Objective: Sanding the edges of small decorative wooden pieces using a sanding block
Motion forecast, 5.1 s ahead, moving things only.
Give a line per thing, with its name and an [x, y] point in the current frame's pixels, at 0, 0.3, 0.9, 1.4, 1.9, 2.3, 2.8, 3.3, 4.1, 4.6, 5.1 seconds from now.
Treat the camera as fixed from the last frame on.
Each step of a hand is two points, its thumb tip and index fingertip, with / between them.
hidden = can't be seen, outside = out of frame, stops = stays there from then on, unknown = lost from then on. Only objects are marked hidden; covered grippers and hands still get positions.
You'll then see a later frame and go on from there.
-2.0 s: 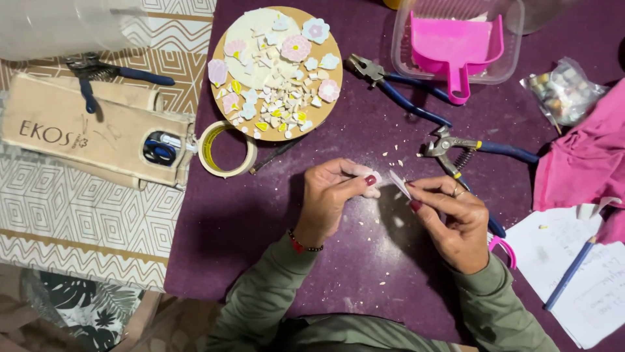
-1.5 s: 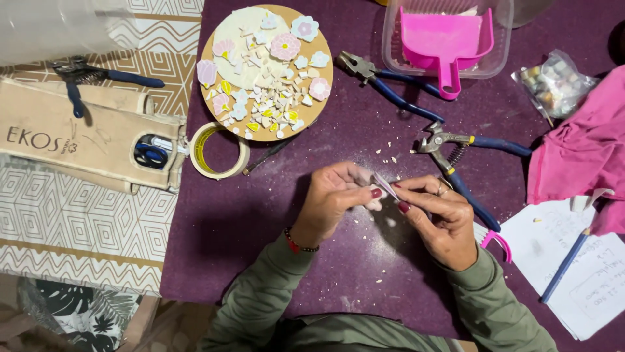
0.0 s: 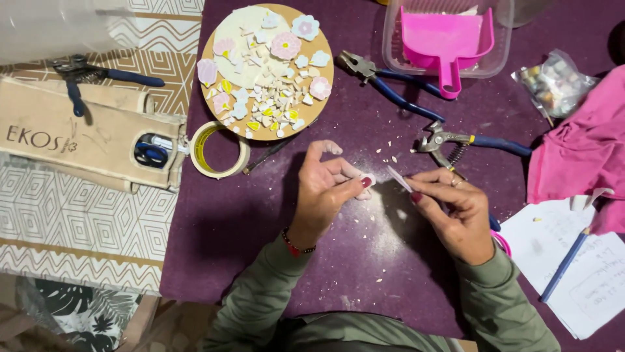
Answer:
pale pink sanding file: [401, 181] [387, 185] [389, 179] [387, 183] [391, 193] [399, 176] [387, 181] stops
small pale pink decorative piece: [368, 180] [381, 191] [384, 189] [379, 187] [363, 171] [366, 169] [375, 181] [375, 182] [382, 191] [388, 198] [384, 197]
left hand: [365, 182]/[341, 151] [379, 194]/[361, 160] [380, 190]/[363, 164] [375, 189]/[358, 159] [358, 172]/[341, 148] [370, 170]/[367, 158] [375, 185]/[371, 172] [373, 185]/[363, 162] [380, 194]/[362, 158] [388, 204]/[374, 167] [381, 203]/[368, 156]
right hand: [413, 195]/[407, 182] [397, 201]/[392, 186] [396, 199]/[393, 182] [394, 202]/[390, 186] [397, 207]/[392, 192] [405, 195]/[404, 176] [393, 200]/[391, 183] [392, 202]/[390, 185] [398, 204]/[394, 187] stops

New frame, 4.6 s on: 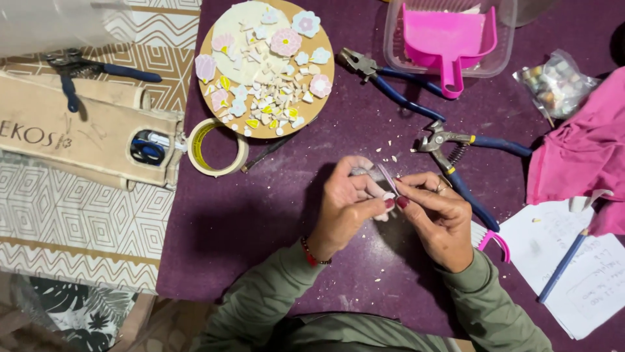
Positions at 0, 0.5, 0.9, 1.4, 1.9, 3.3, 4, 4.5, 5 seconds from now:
pale pink sanding file: [390, 182] [387, 183] [387, 190] [414, 181] [425, 180] [425, 188] stops
small pale pink decorative piece: [389, 198] [385, 198] [372, 189] [367, 178] [378, 185] [381, 201] stops
left hand: [388, 205]/[374, 167] [381, 204]/[368, 157] [370, 191]/[354, 145] [363, 184]/[347, 149] [375, 185]/[382, 180] [382, 200]/[385, 193] stops
right hand: [397, 201]/[395, 183] [398, 203]/[392, 185] [398, 209]/[393, 192] [426, 200]/[421, 180] [423, 192]/[431, 177] [419, 208]/[402, 194] [419, 212]/[401, 194] [420, 209]/[402, 193] [419, 213]/[399, 197]

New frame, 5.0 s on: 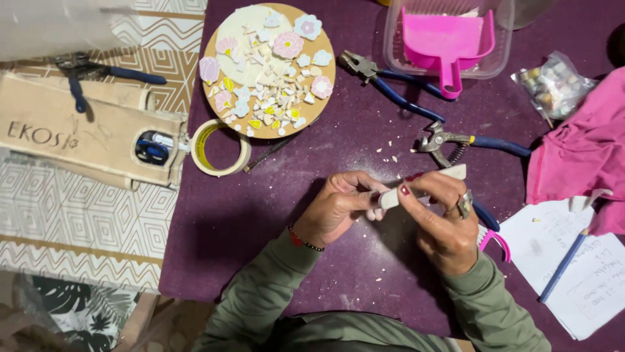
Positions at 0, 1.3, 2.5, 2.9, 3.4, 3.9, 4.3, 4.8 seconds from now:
pale pink sanding file: [422, 186] [424, 182] [419, 188] [422, 185] [420, 187] [423, 184] [425, 184] [431, 159]
small pale pink decorative piece: [378, 199] [378, 195] [374, 195] [376, 197] [374, 196] [377, 199] [377, 198] [376, 173]
left hand: [381, 195]/[385, 189] [381, 194]/[384, 187] [380, 194]/[385, 189] [382, 195]/[386, 187] [381, 192]/[386, 189] [381, 195]/[385, 192] [382, 197]/[385, 191] [373, 177]/[374, 168]
right hand: [418, 209]/[398, 193] [419, 200]/[402, 187] [406, 207]/[388, 198] [411, 203]/[395, 193] [410, 205]/[392, 196] [416, 204]/[398, 194] [411, 197]/[398, 193] [443, 176]/[437, 157]

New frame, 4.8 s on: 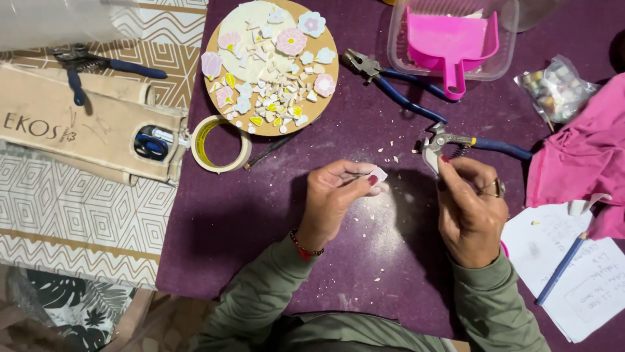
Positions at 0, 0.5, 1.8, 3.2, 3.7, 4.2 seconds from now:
pale pink sanding file: [433, 162] [412, 167] [383, 185] [443, 177] [426, 183] [419, 186]
small pale pink decorative piece: [378, 175] [376, 172] [383, 199] [380, 188] [387, 200] [383, 202]
left hand: [374, 179]/[376, 170] [355, 161]/[371, 168] [382, 203]/[365, 171] [377, 188]/[379, 181] [387, 195]/[390, 187] [384, 200]/[388, 189]
right hand: [445, 179]/[439, 160] [414, 184]/[415, 167] [394, 205]/[389, 188] [433, 183]/[427, 173] [419, 196]/[407, 185] [411, 201]/[396, 190]

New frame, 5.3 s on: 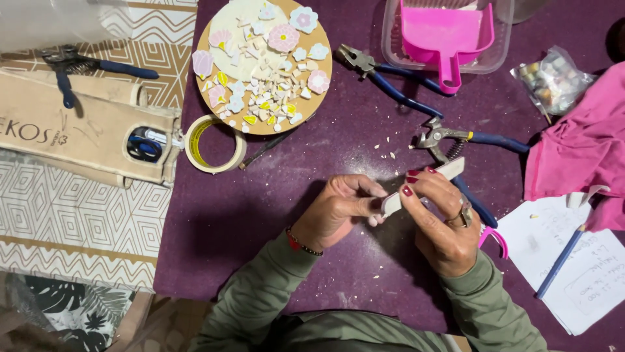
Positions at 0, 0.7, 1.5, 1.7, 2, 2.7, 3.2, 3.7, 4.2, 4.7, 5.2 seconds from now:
pale pink sanding file: [423, 186] [477, 186] [435, 193] [442, 193] [425, 206] [431, 179] [428, 178] [424, 173] stops
small pale pink decorative piece: [380, 204] [364, 179] [383, 188] [385, 198] [385, 197] [383, 200] [383, 203] [379, 200] stops
spring nippers with blue and yellow handles: [449, 144] [451, 141] [484, 131] stops
left hand: [381, 205]/[385, 196] [362, 180]/[362, 168] [379, 187]/[383, 176] [382, 196]/[383, 188] [384, 196]/[386, 192] [383, 200]/[386, 195] [383, 201]/[387, 197] [381, 202]/[385, 198] [379, 200]/[384, 196] [377, 199]/[380, 194] [376, 199]/[379, 194]
right hand: [417, 204]/[399, 195] [452, 168]/[452, 145] [433, 187]/[458, 151] [427, 191]/[460, 156] [420, 193]/[424, 179] [413, 209]/[395, 197] [412, 217]/[393, 207] [406, 211]/[390, 202] [403, 208]/[391, 199] [408, 201]/[391, 196] [407, 204]/[391, 198]

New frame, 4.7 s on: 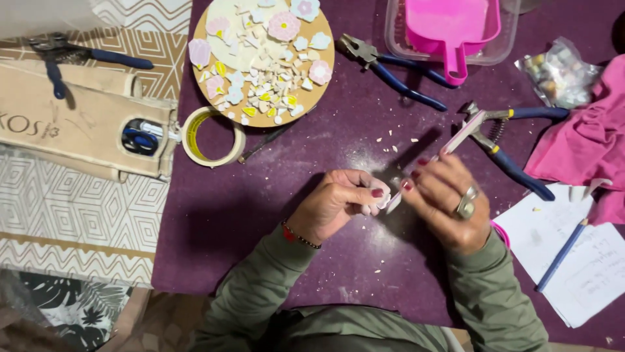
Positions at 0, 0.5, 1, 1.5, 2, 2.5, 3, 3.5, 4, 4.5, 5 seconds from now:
pale pink sanding file: [436, 161] [431, 162] [439, 154] [444, 157] [440, 159] [433, 158] [435, 155] [402, 169] [390, 175] stops
small pale pink decorative piece: [383, 195] [383, 191] [381, 193] [384, 189] [384, 189] [382, 189] [381, 186] [381, 175] [379, 177] [381, 181] [380, 183]
left hand: [381, 193]/[384, 188] [380, 194]/[382, 188] [377, 192]/[379, 186] [384, 185]/[387, 180] [384, 188]/[387, 188] [384, 184]/[384, 184] [379, 187]/[382, 185] [383, 178]/[383, 167] [380, 179]/[375, 171] [379, 183]/[376, 174] [377, 187]/[379, 175]
right hand: [413, 195]/[397, 190] [413, 199]/[397, 192] [415, 189]/[401, 181] [426, 194]/[411, 178] [418, 199]/[402, 186] [411, 197]/[397, 187] [413, 196]/[397, 185] [413, 185]/[414, 161] [400, 190]/[395, 176] [399, 192]/[393, 178] [397, 195]/[392, 181]

